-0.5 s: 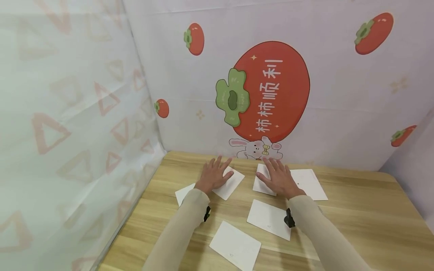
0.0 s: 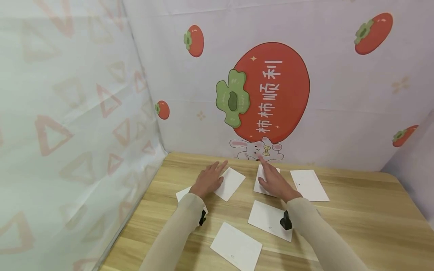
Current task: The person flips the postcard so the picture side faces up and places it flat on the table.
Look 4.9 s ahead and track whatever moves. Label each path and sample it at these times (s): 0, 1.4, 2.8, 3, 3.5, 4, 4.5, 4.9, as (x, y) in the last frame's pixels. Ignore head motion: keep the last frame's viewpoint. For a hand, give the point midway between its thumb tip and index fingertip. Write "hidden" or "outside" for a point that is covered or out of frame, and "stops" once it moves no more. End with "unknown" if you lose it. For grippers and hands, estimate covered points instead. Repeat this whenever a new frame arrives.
left hand: (225, 170) (208, 178) (210, 176) (211, 179) (213, 181) (215, 184) (216, 181) (217, 181)
right hand: (260, 167) (251, 180) (244, 182) (244, 182) (240, 184) (241, 182) stops

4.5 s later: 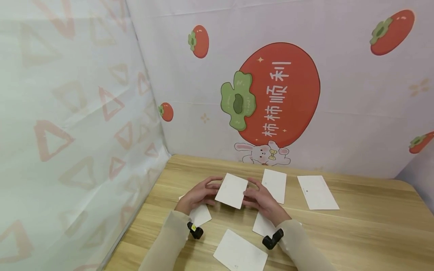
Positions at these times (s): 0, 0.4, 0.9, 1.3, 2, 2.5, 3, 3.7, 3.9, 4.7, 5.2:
left hand: (221, 186) (222, 185) (221, 190) (219, 192) (217, 191) (217, 190) (215, 187) (215, 183) (215, 183) (214, 186) (211, 184)
right hand: (246, 187) (247, 186) (253, 183) (255, 183) (254, 182) (253, 181) (254, 180) (254, 182) (254, 184) (254, 191) (251, 191)

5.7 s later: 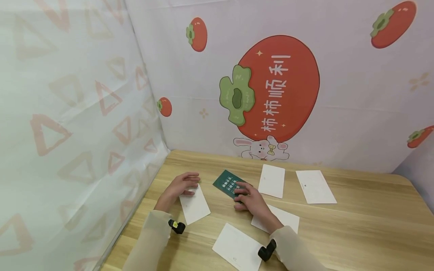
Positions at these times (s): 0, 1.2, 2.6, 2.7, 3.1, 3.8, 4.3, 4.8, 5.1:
left hand: (197, 179) (175, 184) (176, 185) (177, 185) (179, 186) (177, 184) (178, 184) (180, 186) (182, 187)
right hand: (238, 190) (211, 204) (215, 204) (215, 204) (213, 205) stops

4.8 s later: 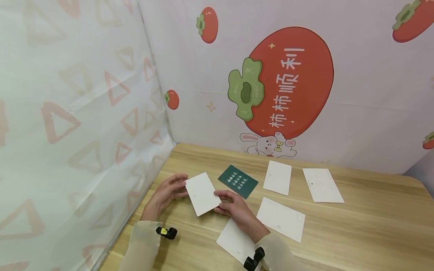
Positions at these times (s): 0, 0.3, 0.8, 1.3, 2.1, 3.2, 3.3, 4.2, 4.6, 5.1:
left hand: (186, 180) (187, 182) (187, 182) (187, 182) (187, 182) (186, 183) (185, 183) (181, 185) (182, 184) (194, 190)
right hand: (217, 200) (217, 201) (216, 202) (217, 202) (218, 202) (222, 194) (222, 195) (222, 203) (227, 202) (238, 204)

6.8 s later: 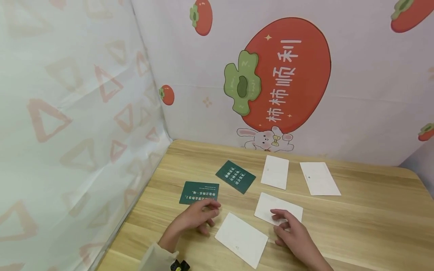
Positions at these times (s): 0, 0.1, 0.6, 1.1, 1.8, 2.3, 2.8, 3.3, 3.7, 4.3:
blue postcard with white back: (241, 239) (241, 239) (241, 239) (242, 240) (240, 240) (236, 236) (237, 227) (240, 222) (243, 222) (243, 225)
left hand: (220, 211) (221, 214) (224, 221) (227, 220) (225, 219) (224, 219) (218, 216) stops
right hand: (273, 222) (273, 224) (266, 240) (262, 243) (258, 242) (258, 243) (261, 234) (265, 231) stops

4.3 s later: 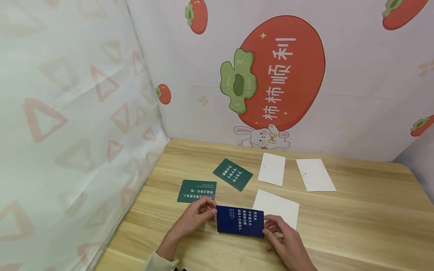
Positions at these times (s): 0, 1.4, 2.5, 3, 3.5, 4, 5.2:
blue postcard with white back: (240, 221) (241, 226) (239, 231) stops
left hand: (217, 211) (220, 211) (223, 212) (227, 200) (237, 192) (243, 185) (257, 200)
right hand: (263, 227) (262, 226) (261, 229) (283, 217) (308, 207) (307, 203) (299, 204)

